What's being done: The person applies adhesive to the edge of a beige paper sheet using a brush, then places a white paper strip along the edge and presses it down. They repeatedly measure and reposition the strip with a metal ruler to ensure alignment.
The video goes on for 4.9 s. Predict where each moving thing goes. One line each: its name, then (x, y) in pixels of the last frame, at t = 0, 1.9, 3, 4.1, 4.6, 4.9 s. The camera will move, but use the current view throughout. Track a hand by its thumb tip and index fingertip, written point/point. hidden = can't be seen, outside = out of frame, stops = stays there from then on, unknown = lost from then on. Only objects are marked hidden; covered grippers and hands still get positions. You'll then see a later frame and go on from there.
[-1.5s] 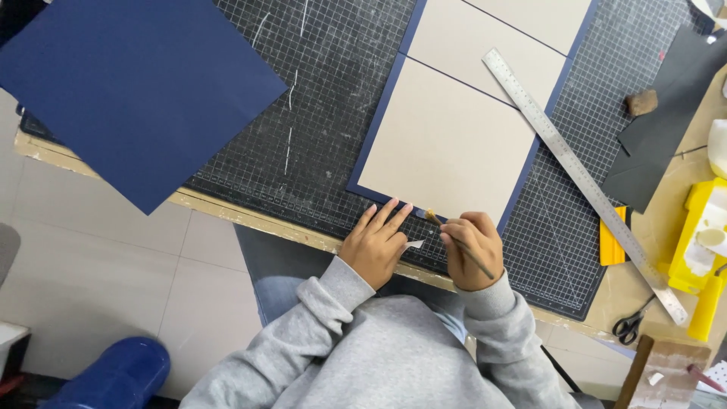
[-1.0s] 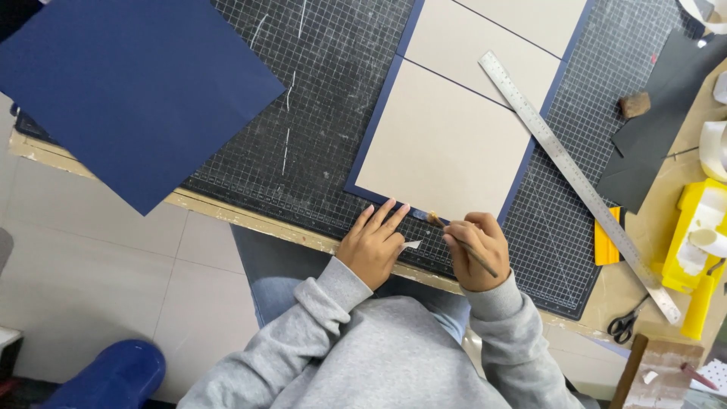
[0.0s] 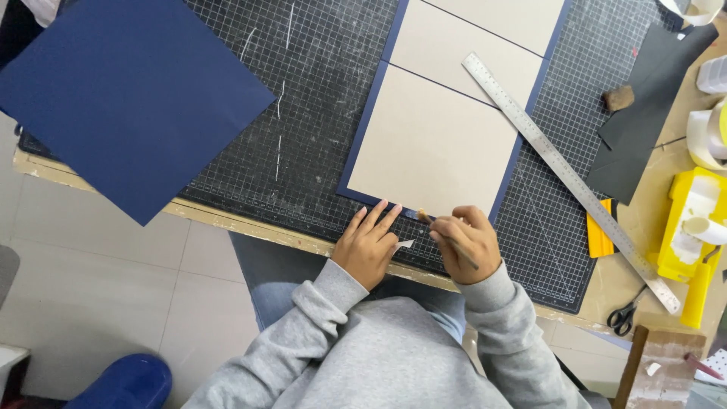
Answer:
wooden-handled glue brush: (444, 236) (678, 272) stops
white ribbon strip: (404, 244) (413, 255) (409, 285) (448, 294) (451, 293) (415, 267)
left hand: (399, 243)/(394, 244) (414, 278)/(421, 293) (265, 331)/(281, 342) (451, 349)/(447, 331) (453, 296)/(445, 260) (417, 266)/(406, 241)
right hand: (431, 230)/(431, 233) (466, 272)/(467, 253) (549, 246)/(548, 260) (483, 298)/(494, 319) (478, 291)/(472, 279) (425, 256)/(426, 257)

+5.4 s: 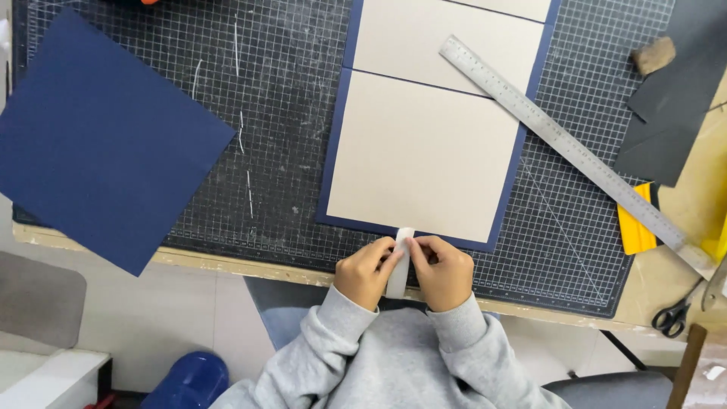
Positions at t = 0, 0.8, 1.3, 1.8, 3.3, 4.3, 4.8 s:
long metal ruler: (593, 167) (593, 167) (593, 167) (593, 167) (585, 181) (579, 262) (575, 264)
left hand: (403, 252)/(397, 245) (397, 235)/(400, 229) (396, 237)/(400, 230) (394, 236)/(401, 232) (387, 212)/(389, 175) (410, 232)/(386, 174) (416, 236)/(384, 173)
right hand: (413, 239)/(412, 244) (411, 238)/(412, 246) (418, 243)/(413, 234) (418, 244)/(412, 234) (605, 188)/(583, 169) (563, 236)/(576, 259) (560, 237)/(572, 260)

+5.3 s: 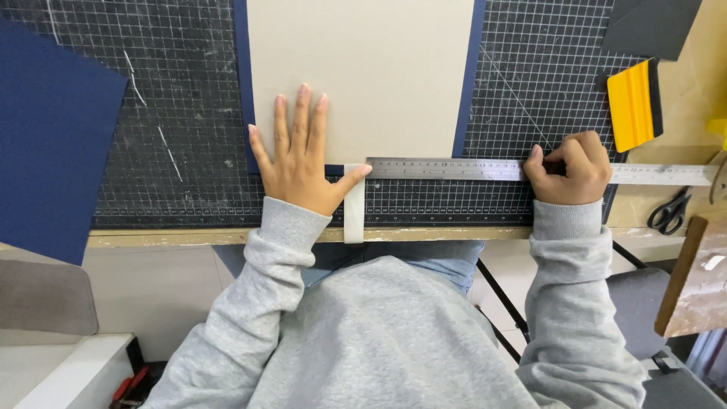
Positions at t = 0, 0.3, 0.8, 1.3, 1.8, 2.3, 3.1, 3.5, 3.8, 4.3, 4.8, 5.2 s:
long metal ruler: (560, 172) (560, 172) (561, 173) (558, 174) (563, 173) (564, 173) (561, 172) (561, 172) (559, 172) (559, 172) (574, 173) (461, 315)
left hand: (375, 170)/(322, 98) (375, 170)/(321, 98) (350, 156)/(322, 100) (291, 159)/(239, 109) (355, 189)/(344, 171) (359, 190)/(356, 174) (357, 186)/(359, 176) (357, 186)/(364, 175) (355, 185)/(364, 174) (355, 185)/(364, 174) (341, 194)/(340, 165) (410, 284)/(456, 237)
right hand: (539, 144)/(555, 168) (539, 144)/(555, 167) (540, 143)/(557, 167) (544, 145)/(559, 168) (543, 145)/(558, 169) (539, 144)/(558, 167) (539, 143)/(556, 166) (536, 144)/(554, 166) (536, 142)/(552, 163) (533, 142)/(550, 162) (563, 144)/(570, 168) (528, 214)/(481, 219)

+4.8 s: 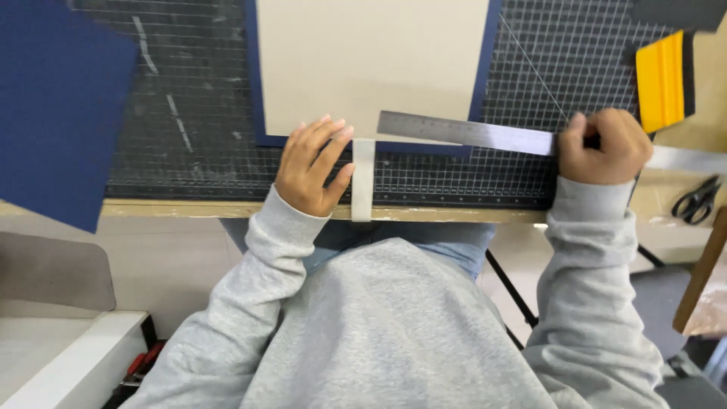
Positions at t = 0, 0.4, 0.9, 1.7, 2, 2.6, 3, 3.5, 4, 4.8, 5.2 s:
long metal ruler: (596, 148) (479, 210) (272, 224) outside outside hidden (497, 127) (475, 114) (472, 115) (474, 117) (483, 115)
left hand: (350, 163)/(349, 134) (414, 228)/(465, 181) unknown
right hand: (585, 120)/(591, 145) (546, 156)/(493, 175) (499, 146)/(502, 125) (207, 380)/(169, 266) (225, 329)/(169, 184) unknown

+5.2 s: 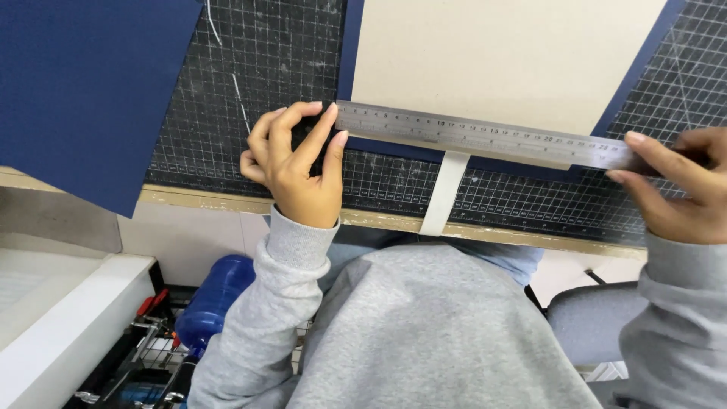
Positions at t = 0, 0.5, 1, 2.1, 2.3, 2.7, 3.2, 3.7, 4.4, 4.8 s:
white ribbon strip: (444, 193) (444, 193) (444, 193) (482, 193) (482, 193) (481, 191) (484, 193) stops
long metal ruler: (627, 157) (706, 93) outside hidden hidden hidden hidden hidden hidden hidden
left hand: (341, 126)/(337, 108) (360, 153)/(299, 117) (412, 177)/(367, 129) (491, 149)/(478, 57) (490, 148)/(479, 58) (472, 129)/(481, 55) (491, 146)/(480, 57) (493, 156)/(479, 57) (495, 145)/(480, 57) (493, 158)/(479, 57)

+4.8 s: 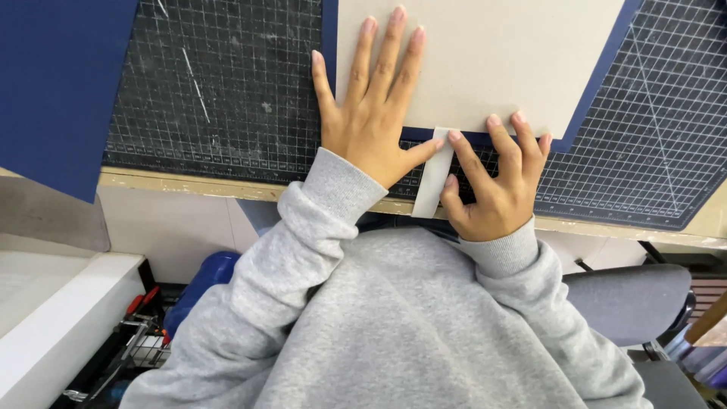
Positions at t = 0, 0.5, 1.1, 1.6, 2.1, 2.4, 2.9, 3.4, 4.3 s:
white ribbon strip: (433, 174) (420, 188) (420, 188) (420, 188) (420, 188) (420, 188) (411, 179) (415, 173) (416, 172)
long metal ruler: hidden outside outside outside (694, 191) (677, 180) (675, 171) (697, 166) (692, 162)
left hand: (447, 140)/(419, 34) (449, 123)/(422, 31) (300, 135)/(316, 150) (398, 104)/(400, 36) (237, 113)/(226, 63) (396, 182)/(400, 140) (415, 178)/(427, 140) (418, 181)/(425, 136) (416, 182)/(422, 135)
right hand: (452, 173)/(452, 135) (501, 159)/(496, 146) outside outside (711, 220)/outside (693, 205)/(713, 165) (686, 191)/(693, 156) (677, 179)/(700, 149) (676, 176)/(692, 149)

